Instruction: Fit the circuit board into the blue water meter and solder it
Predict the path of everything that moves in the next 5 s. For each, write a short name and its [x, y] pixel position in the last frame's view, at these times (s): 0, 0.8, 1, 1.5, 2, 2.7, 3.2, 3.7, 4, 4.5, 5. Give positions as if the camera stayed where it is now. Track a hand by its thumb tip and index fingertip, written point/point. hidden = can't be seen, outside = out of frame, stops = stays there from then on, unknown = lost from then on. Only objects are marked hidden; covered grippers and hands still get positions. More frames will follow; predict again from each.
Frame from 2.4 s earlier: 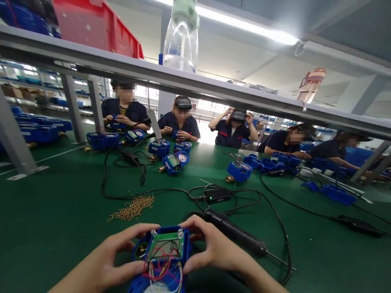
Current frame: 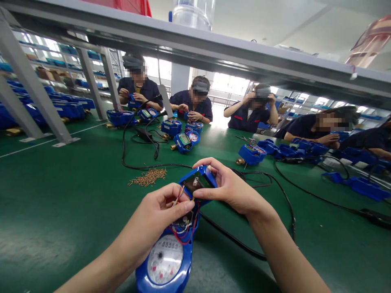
blue water meter: [169, 246] [166, 243] [165, 244] [168, 241] [174, 235] [176, 237] [177, 238] [176, 240] [175, 238] [176, 235] [173, 240]
LCD circuit board in blue tray: [199, 181] [195, 186] [196, 189] [196, 194] [198, 196] [195, 203] [195, 203] [192, 203] [193, 203] [195, 197] [194, 201]
left hand: [194, 201]/[185, 208] [184, 193]/[181, 198] [182, 193]/[183, 201] [176, 194]/[180, 196] [183, 194]/[183, 202] [182, 199]/[178, 213] [180, 207]/[178, 219] [178, 203]/[175, 216] [180, 202]/[176, 215] [181, 200]/[180, 213] [182, 199]/[181, 210]
right hand: [194, 195]/[195, 168] [186, 193]/[199, 176] [184, 197]/[196, 186] [185, 193]/[199, 193] [183, 193]/[201, 190] [178, 204]/[191, 190] [186, 205]/[187, 194] [180, 215]/[185, 197] [179, 220]/[180, 195] [182, 206]/[188, 194] [180, 208]/[188, 194]

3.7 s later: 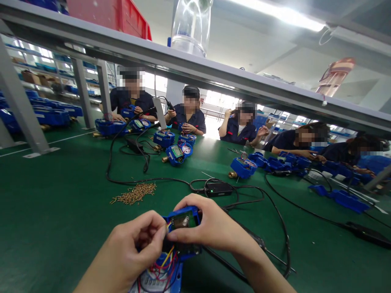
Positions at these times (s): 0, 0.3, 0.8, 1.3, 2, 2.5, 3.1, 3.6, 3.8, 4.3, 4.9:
blue water meter: [162, 272] [161, 271] [163, 267] [159, 274] [152, 279] stops
LCD circuit board in blue tray: [183, 225] [184, 225] [186, 217] [185, 223] stops
left hand: [167, 225]/[163, 241] [169, 224]/[164, 240] [170, 222]/[168, 238] [172, 222]/[170, 234] [172, 222]/[170, 237] [172, 220]/[170, 235] [174, 217]/[172, 224] [173, 221]/[170, 233] [172, 221]/[171, 232] [170, 216]/[168, 230] [172, 220]/[170, 232]
right hand: [169, 240]/[175, 217] [168, 248]/[170, 216] [172, 230]/[179, 214] [170, 233]/[179, 214] [171, 230]/[180, 215] [171, 222]/[181, 214] [172, 221]/[189, 215] [171, 220]/[192, 212] [172, 221]/[191, 213] stops

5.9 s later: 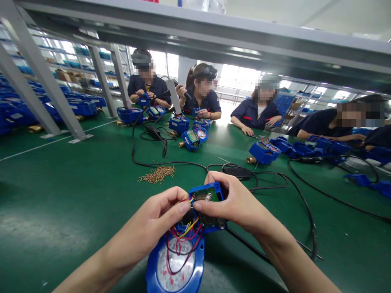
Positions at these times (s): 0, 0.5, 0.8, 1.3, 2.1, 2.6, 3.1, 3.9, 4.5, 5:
blue water meter: [178, 247] [177, 247] [178, 248] [178, 248] [182, 249] [179, 247] [177, 250] [188, 242] hidden hidden
LCD circuit board in blue tray: [208, 206] [209, 205] [209, 206] [208, 206] [210, 209] [209, 211] [207, 214] [209, 218] [209, 219] [205, 207]
left hand: [191, 200]/[188, 213] [193, 200]/[187, 210] [193, 202]/[189, 213] [190, 197]/[186, 210] [190, 199]/[187, 210] [191, 201]/[186, 198] [194, 205]/[192, 194] [186, 214]/[218, 191] unknown
right hand: [191, 211]/[211, 198] [191, 206]/[212, 197] [191, 206]/[212, 197] [193, 205]/[213, 195] [194, 208]/[212, 198] [193, 216]/[211, 200] [194, 224]/[210, 201] [204, 245]/[195, 189] [203, 237]/[202, 185] [212, 238]/[195, 187]

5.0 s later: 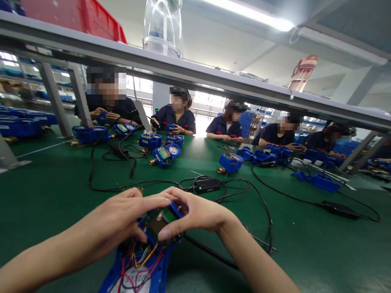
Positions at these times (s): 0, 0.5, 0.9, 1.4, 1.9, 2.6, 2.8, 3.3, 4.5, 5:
right hand: [163, 252]/[155, 205] [153, 216]/[168, 209] [150, 216]/[171, 210] [148, 232]/[149, 204] [143, 237]/[148, 209] [146, 245]/[151, 213] [145, 250]/[152, 214] [148, 243]/[153, 211] [147, 241]/[153, 211] [149, 237]/[155, 210]

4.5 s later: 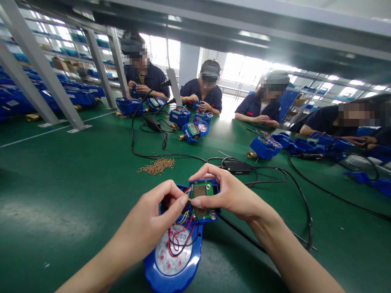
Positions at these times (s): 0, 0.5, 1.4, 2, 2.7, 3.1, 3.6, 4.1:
LCD circuit board in blue tray: [204, 200] [205, 200] [204, 200] [204, 200] [205, 200] [204, 200] [209, 199] [212, 205]
left hand: [189, 195]/[182, 208] [188, 196]/[184, 211] [187, 193]/[182, 208] [187, 193]/[184, 206] [188, 195]/[184, 208] [187, 193]/[183, 208] [198, 200]/[216, 177] [202, 214]/[228, 187]
right hand: [190, 209]/[192, 183] [192, 206]/[193, 182] [190, 206]/[192, 182] [191, 206]/[192, 182] [191, 208]/[192, 182] [194, 208]/[192, 183] [198, 210]/[196, 177] [208, 228]/[193, 168]

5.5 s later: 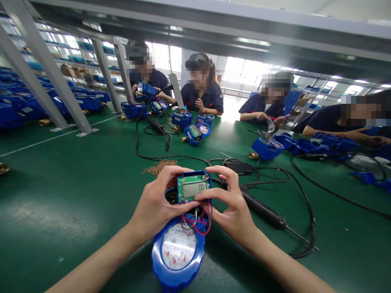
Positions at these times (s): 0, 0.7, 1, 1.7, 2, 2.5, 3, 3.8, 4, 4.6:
blue water meter: [180, 234] [180, 234] [180, 234] [180, 234] [181, 236] [181, 237] [185, 234] [184, 236] [182, 243] [184, 247]
LCD circuit board in blue tray: [194, 188] [187, 179] [188, 179] [179, 187] [176, 184] [182, 189] [188, 189] [187, 192] [188, 190] [194, 195]
left hand: [198, 200]/[189, 174] [192, 191]/[178, 166] [193, 188]/[182, 171] [184, 195]/[171, 171] [181, 191]/[168, 172] [186, 197]/[172, 174] [192, 198]/[181, 174] [192, 200]/[180, 177] [192, 199]/[179, 176] [197, 207]/[188, 181]
right hand: [204, 201]/[196, 200] [210, 196]/[199, 193] [207, 193]/[203, 200] [194, 207]/[199, 211] [174, 233]/[190, 216] [167, 244]/[174, 207] [184, 206]/[187, 195] [214, 245]/[189, 191] [212, 258]/[202, 163] [193, 210]/[192, 174]

